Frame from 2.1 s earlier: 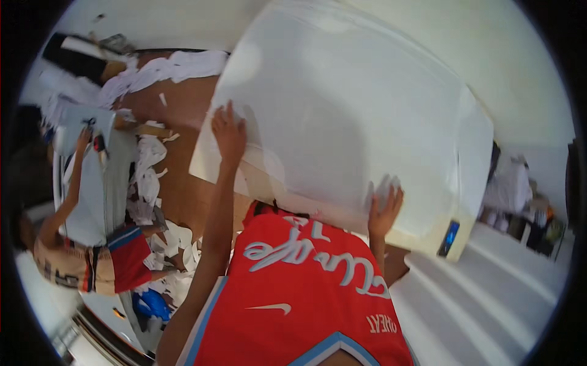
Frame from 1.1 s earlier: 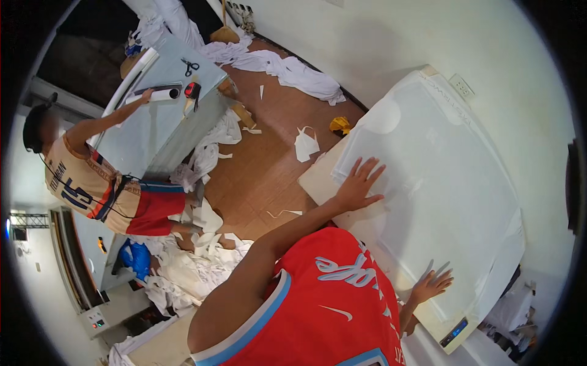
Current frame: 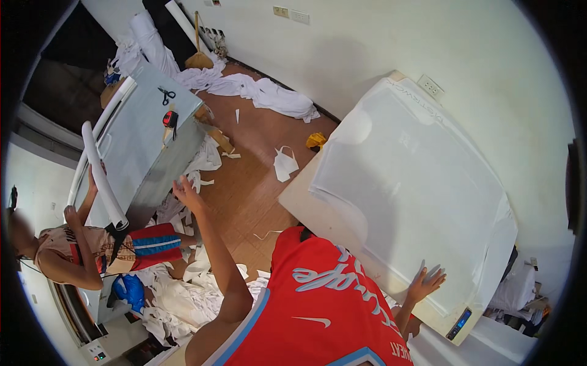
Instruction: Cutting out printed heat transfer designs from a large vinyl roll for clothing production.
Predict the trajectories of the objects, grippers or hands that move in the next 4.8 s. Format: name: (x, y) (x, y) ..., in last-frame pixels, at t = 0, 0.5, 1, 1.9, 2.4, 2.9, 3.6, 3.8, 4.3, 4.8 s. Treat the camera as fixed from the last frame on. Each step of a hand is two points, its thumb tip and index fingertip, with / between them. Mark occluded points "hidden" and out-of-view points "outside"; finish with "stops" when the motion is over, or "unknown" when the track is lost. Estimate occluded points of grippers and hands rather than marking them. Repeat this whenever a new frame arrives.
rolled white transfer paper sheet: (101, 178) (101, 178) (101, 178) (101, 178) (101, 178) (101, 178) (101, 178) (317, 151) (410, 190) (421, 164)
left hand: (181, 177)/(175, 181) (145, 208)/(160, 154) (246, 166)/(284, 150) (281, 269)/(281, 269) (295, 269)/(294, 270) (237, 275)/(229, 275) (189, 201)/(205, 179) (249, 162)/(278, 133) (356, 170)/(360, 164) (384, 158)/(380, 134)
right hand: (425, 269)/(442, 269) (423, 269)/(440, 268) (424, 271)/(439, 273) (429, 273)/(440, 272) (431, 270)/(442, 267) (426, 268)/(439, 267) (402, 256)/(414, 249) (414, 252)/(411, 240) (428, 236)/(413, 227) (415, 177)/(435, 178)

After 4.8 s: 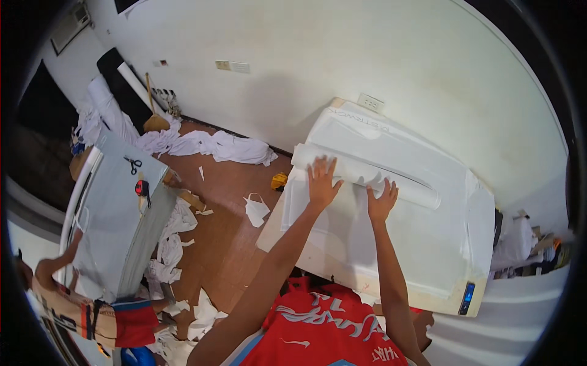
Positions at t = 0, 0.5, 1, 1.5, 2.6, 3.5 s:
rolled white transfer paper sheet: (365, 176) (357, 196) (362, 204) (360, 203) (358, 205) (398, 156)
left hand: (339, 180)/(329, 160) (316, 205)/(310, 189) (315, 200)/(315, 182) (320, 200)/(315, 189) (283, 230)/(306, 246) (273, 144)/(293, 146)
right hand: (372, 187)/(391, 182) (378, 206)/(384, 199) (374, 214)/(366, 215) (376, 208)/(367, 211) (390, 159)/(390, 155) (495, 98)/(485, 94)

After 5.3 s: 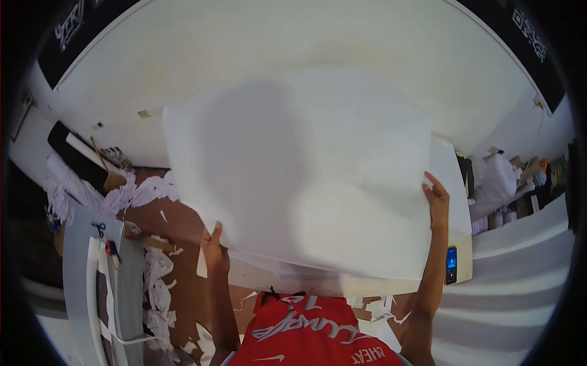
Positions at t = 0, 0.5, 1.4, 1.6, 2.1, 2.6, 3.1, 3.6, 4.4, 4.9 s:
rolled white transfer paper sheet: (307, 178) (311, 190) (326, 205) (335, 210) (323, 208) (305, 216) (310, 213) (295, 222) (324, 212) (319, 208)
left hand: (216, 222)/(216, 214) (246, 241)/(244, 237) (275, 251)/(277, 254) (254, 234)/(264, 232) (212, 236)/(208, 234) (187, 263)/(184, 265) (198, 272)/(199, 275) (186, 299)/(189, 301) (217, 245)/(216, 243) (208, 246)/(206, 243)
right hand: (426, 186)/(428, 172) (404, 208)/(404, 201) (426, 261)/(424, 261) (435, 262)/(435, 263) (419, 253)/(419, 253) (396, 250)/(397, 248) (402, 233)/(405, 229) (385, 233)/(388, 227) (419, 266)/(423, 260) (417, 243)/(419, 244)

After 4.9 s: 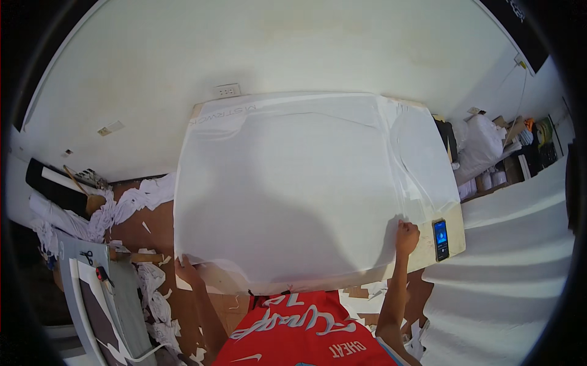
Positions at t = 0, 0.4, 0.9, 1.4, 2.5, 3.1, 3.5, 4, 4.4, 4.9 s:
rolled white transfer paper sheet: (289, 197) (287, 197) (287, 199) (287, 202) (302, 191) stops
left hand: (183, 255)/(181, 253) (184, 258)/(172, 257) (184, 258)/(172, 257) (185, 258)/(174, 255) (246, 199)/(236, 181) (243, 188)/(239, 173) stops
right hand: (400, 221)/(403, 221) (390, 143)/(391, 142) (384, 134)/(381, 123) (382, 128)/(381, 122) (315, 140)/(322, 125) (269, 202)/(274, 180) (373, 200)/(390, 190) (276, 156)/(281, 139) (340, 131)/(353, 120) (270, 135)/(275, 120)

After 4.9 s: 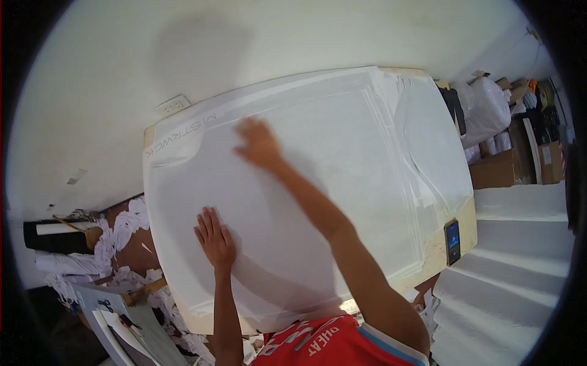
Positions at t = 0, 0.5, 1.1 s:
right hand: (239, 149)/(241, 127) (363, 157)/(378, 140) (393, 244)/(415, 234)

